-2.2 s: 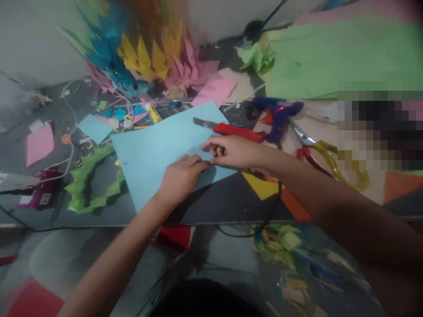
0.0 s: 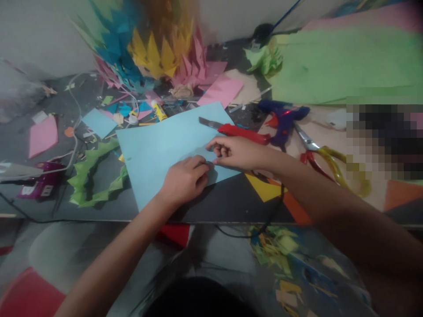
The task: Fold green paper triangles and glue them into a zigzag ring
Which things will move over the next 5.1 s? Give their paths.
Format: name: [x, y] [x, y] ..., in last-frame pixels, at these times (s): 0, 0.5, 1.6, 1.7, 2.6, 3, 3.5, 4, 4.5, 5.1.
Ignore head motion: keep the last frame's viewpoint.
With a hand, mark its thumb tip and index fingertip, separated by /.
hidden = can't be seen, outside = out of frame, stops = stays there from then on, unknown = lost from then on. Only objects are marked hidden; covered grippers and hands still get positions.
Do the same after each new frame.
left hand: [206, 171]/[211, 169] [209, 165]/[208, 162] [208, 166]/[209, 162] [207, 166]/[208, 163] [201, 164]/[205, 160] [205, 174]/[212, 170] [207, 177]/[212, 167] [208, 177]/[210, 174] [206, 167]/[208, 171] [213, 168]/[217, 168]

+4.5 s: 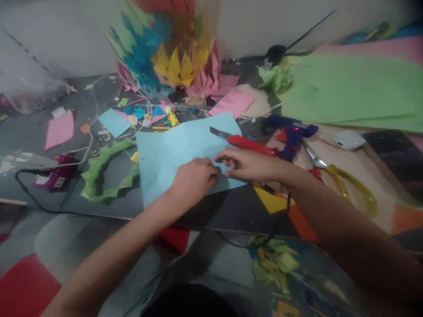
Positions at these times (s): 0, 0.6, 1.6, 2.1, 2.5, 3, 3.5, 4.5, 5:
large light blue paper sheet: [190, 158] [190, 158] [190, 158] [190, 158] [190, 158] [190, 158] [190, 158] [158, 142] [92, 80]
left hand: [214, 174]/[215, 178] [220, 175]/[224, 176] [217, 182]/[213, 191] [247, 225]/[242, 193] [247, 212]/[240, 185] [236, 209]/[239, 190] [217, 193]/[207, 165] [129, 142]/[149, 136] unknown
right hand: [224, 174]/[214, 163] [227, 168]/[215, 160] [220, 162]/[216, 158] [214, 160]/[215, 158] [216, 154]/[216, 158] [228, 158]/[219, 154] [258, 196]/[243, 187] [290, 239]/[276, 230] [280, 220]/[266, 207]

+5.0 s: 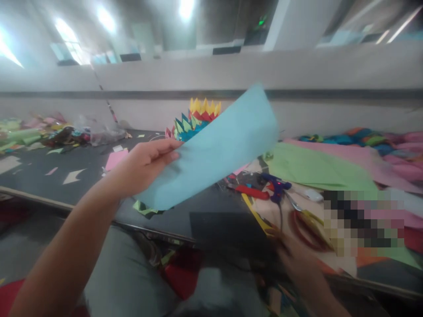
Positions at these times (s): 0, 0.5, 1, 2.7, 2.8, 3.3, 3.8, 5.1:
large light blue paper sheet: [206, 157] [196, 190] [210, 199] [234, 227] [232, 227] [237, 170] [217, 216] [218, 245]
left hand: [179, 154]/[185, 148] [194, 163]/[198, 143] [179, 173]/[185, 159] [162, 182]/[159, 173] [171, 189]/[162, 173] [203, 160]/[203, 157] [187, 221]/[194, 221] [185, 242]/[195, 235]
right hand: [274, 239]/[265, 233] [249, 228]/[241, 217] [232, 214]/[229, 212] [257, 223]/[254, 222] [253, 225]/[252, 222] [275, 184]/[281, 185] unknown

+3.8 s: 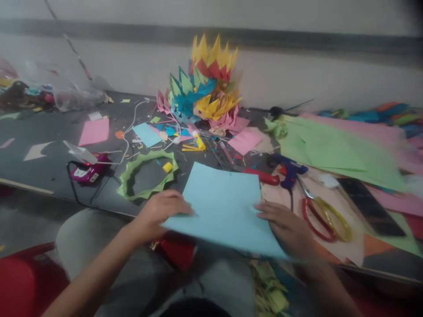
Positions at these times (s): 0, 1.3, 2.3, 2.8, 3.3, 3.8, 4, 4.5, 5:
large light blue paper sheet: [223, 208] [220, 233] [220, 226] stops
left hand: [186, 216]/[195, 215] [182, 233]/[194, 225] [185, 220]/[201, 217] [222, 195]/[224, 185] stops

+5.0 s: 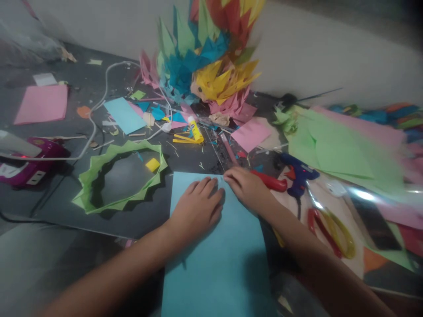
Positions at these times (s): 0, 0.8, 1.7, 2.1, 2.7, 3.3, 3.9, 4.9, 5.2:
large light blue paper sheet: [217, 246] [217, 246] [217, 246] [217, 246] [215, 219] [211, 208] stops
left hand: [220, 205]/[224, 191] [221, 206]/[223, 190] [220, 207]/[223, 192] [216, 197]/[220, 184] [169, 233]/[177, 221] [175, 226]/[181, 210] stops
right hand: [226, 176]/[223, 179] [223, 179]/[223, 179] [259, 199]/[254, 197] [191, 265]/[185, 249] [191, 217]/[187, 204] [186, 219]/[189, 218] [188, 216]/[188, 215] [190, 216]/[188, 210] [187, 220]/[186, 214]

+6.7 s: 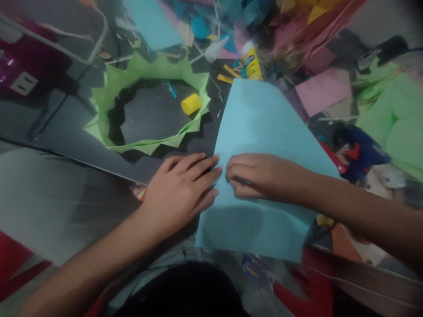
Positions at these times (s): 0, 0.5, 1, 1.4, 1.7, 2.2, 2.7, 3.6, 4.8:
large light blue paper sheet: [267, 169] [269, 172] [269, 182] [270, 189] [270, 187] [269, 188] [267, 187] [266, 186] [265, 181]
left hand: [215, 187]/[223, 169] [211, 205]/[226, 189] [244, 187]/[220, 140] [246, 189]/[222, 139] [246, 188]/[221, 140] [244, 187]/[222, 142] [244, 190]/[224, 145] [243, 188]/[225, 147] [238, 189]/[227, 150]
right hand: [233, 178]/[232, 187] [241, 176]/[235, 179] [252, 177]/[246, 178] [250, 190]/[243, 188] [249, 190]/[242, 185] [245, 185]/[243, 191] [246, 186]/[245, 192] [247, 190]/[241, 190] [260, 189]/[256, 197]

